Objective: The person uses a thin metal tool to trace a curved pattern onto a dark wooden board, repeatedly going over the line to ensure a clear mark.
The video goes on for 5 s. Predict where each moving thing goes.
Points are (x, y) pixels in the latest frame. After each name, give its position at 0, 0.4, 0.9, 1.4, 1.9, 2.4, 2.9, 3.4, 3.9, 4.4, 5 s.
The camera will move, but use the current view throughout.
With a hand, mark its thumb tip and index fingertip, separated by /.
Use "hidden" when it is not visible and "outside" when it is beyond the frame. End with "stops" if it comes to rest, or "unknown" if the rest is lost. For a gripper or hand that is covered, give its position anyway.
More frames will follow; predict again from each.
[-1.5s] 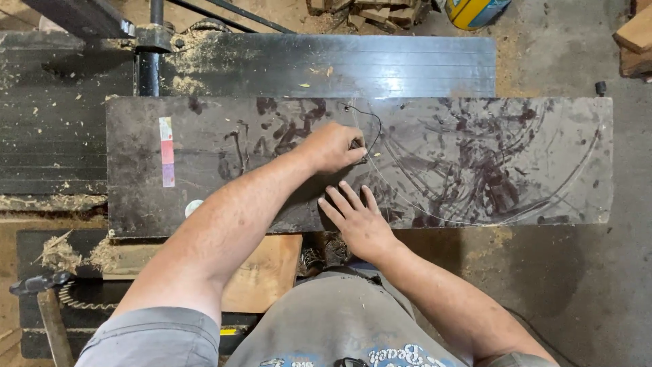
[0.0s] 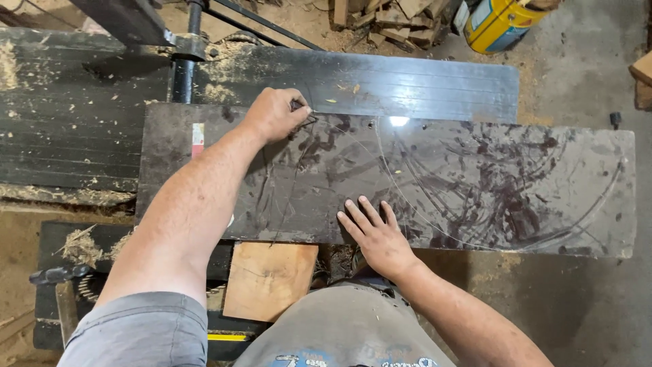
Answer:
thin metal scribing nail with black string attached: (304, 110) (281, 107) (253, 108) (243, 111) (225, 114) (210, 120) (210, 122) (207, 121) (183, 135) (155, 159) (139, 183)
left hand: (306, 111)/(305, 109) (283, 108)/(283, 106) (254, 110)/(253, 110) (245, 114)/(247, 116) (229, 113)/(232, 117) (211, 117)/(214, 123) (213, 122)/(217, 124) (212, 121)/(215, 123) (185, 131)/(188, 137) (154, 154)/(156, 160) (137, 182)/(142, 183)
right hand: (367, 239)/(340, 215) (366, 239)/(340, 216) (364, 243)/(339, 217) (365, 247)/(339, 217) (362, 243)/(336, 216) (360, 245)/(337, 218) (306, 196)/(310, 152) (300, 173)/(306, 125) (300, 174)/(305, 127) (301, 177)/(306, 128) (299, 184)/(308, 133)

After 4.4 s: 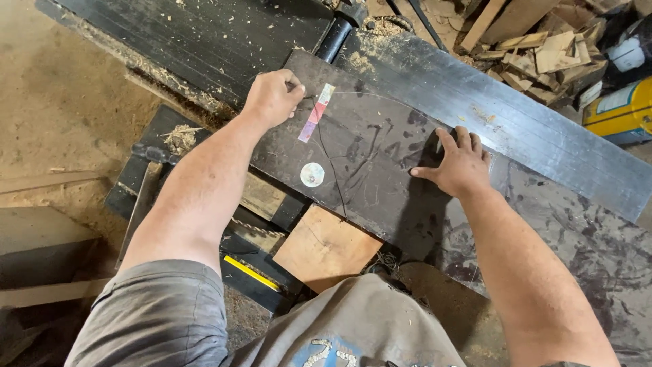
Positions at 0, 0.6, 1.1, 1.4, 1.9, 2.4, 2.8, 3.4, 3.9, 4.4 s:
thin metal scribing nail with black string attached: (301, 94) (275, 108) (256, 122) (250, 129) (238, 144) (231, 154) (223, 165) (226, 158) (267, 119) (405, 93)
left hand: (303, 89)/(301, 96) (275, 107)/(276, 109) (259, 125)/(260, 126) (253, 131)/(253, 132) (244, 146)/(243, 146) (235, 155)/(234, 156) (231, 171)/(228, 169) (234, 162)/(230, 160) (271, 117)/(266, 116) (411, 95)/(402, 92)
right hand: (414, 171)/(438, 129) (411, 177)/(440, 135) (414, 176)/(441, 137) (415, 176)/(442, 137) (417, 177)/(443, 137) (418, 177)/(444, 138) (418, 177)/(443, 138) (418, 179)/(445, 139) (429, 177)/(455, 145) (467, 328)/(459, 332)

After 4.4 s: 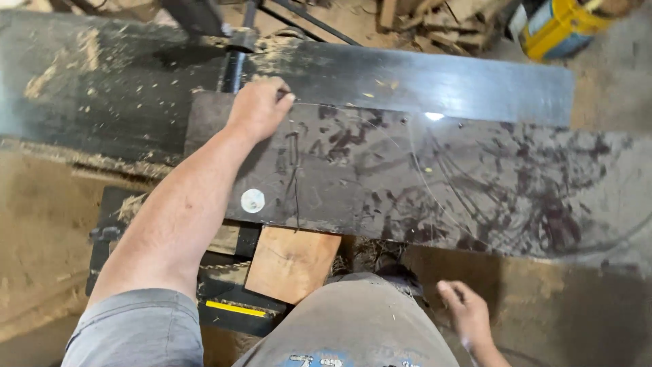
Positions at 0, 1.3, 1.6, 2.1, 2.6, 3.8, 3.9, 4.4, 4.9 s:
thin metal scribing nail with black string attached: (287, 97) (442, 224) (447, 241) (445, 246) (443, 246) (439, 231) (440, 225) (437, 205) (434, 188)
left hand: (291, 96)/(286, 97) (444, 229)/(442, 224) (447, 249)/(443, 241) (447, 255)/(442, 248) (445, 254)/(441, 246) (440, 237)/(436, 236) (439, 230)/(440, 222) (437, 205)/(436, 201) (434, 189)/(436, 186)
right hand: (441, 286)/(437, 292) (481, 241)/(465, 248) (489, 242)/(470, 248) (491, 242)/(473, 250) (489, 243)/(472, 249) (486, 244)/(470, 252) stops

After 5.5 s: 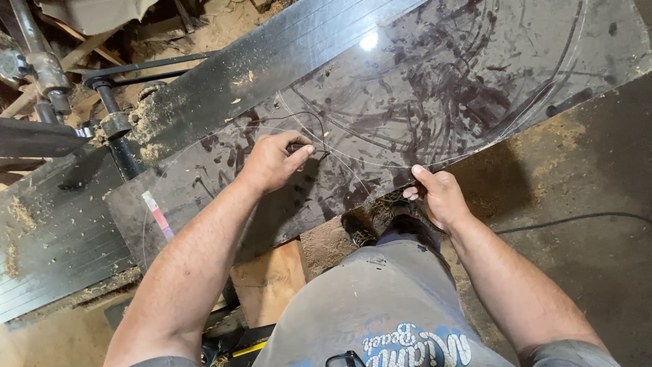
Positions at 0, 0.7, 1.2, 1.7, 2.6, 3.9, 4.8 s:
thin metal scribing nail with black string attached: (310, 150) (280, 134) (261, 130) (219, 127) (167, 146) (114, 206) (109, 228)
left hand: (309, 151)/(310, 146) (277, 136)/(279, 134) (260, 132)/(263, 132) (217, 128)/(220, 127) (170, 147)/(175, 146) (114, 203)/(120, 206) (110, 222)/(113, 223)

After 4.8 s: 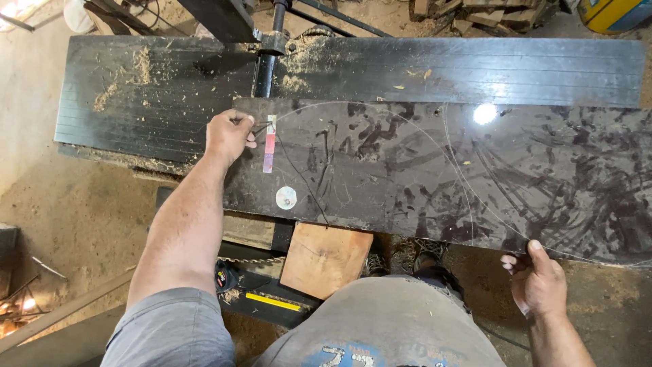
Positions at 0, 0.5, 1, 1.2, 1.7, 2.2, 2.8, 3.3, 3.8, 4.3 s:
thin metal scribing nail with black string attached: (249, 123) (236, 137) (218, 160) (211, 173) (203, 195) (198, 222) (187, 208) (221, 202) (215, 258) (263, 306)
left hand: (253, 119)/(252, 121) (235, 133)/(238, 137) (217, 157)/(222, 159) (210, 169)/(214, 174) (204, 192)/(207, 195) (200, 225)/(193, 237) (187, 202)/(183, 201) (230, 202)/(210, 211) (219, 250)/(221, 243) (268, 312)/(274, 298)
right hand: (533, 242)/(522, 249) (535, 242)/(521, 241) (536, 243)/(527, 244) (534, 241)/(524, 242) (537, 242)/(525, 242) (536, 242)/(525, 242) (535, 244)/(503, 246) (439, 276)/(445, 289) (355, 258)/(358, 237) (334, 256)/(342, 253)

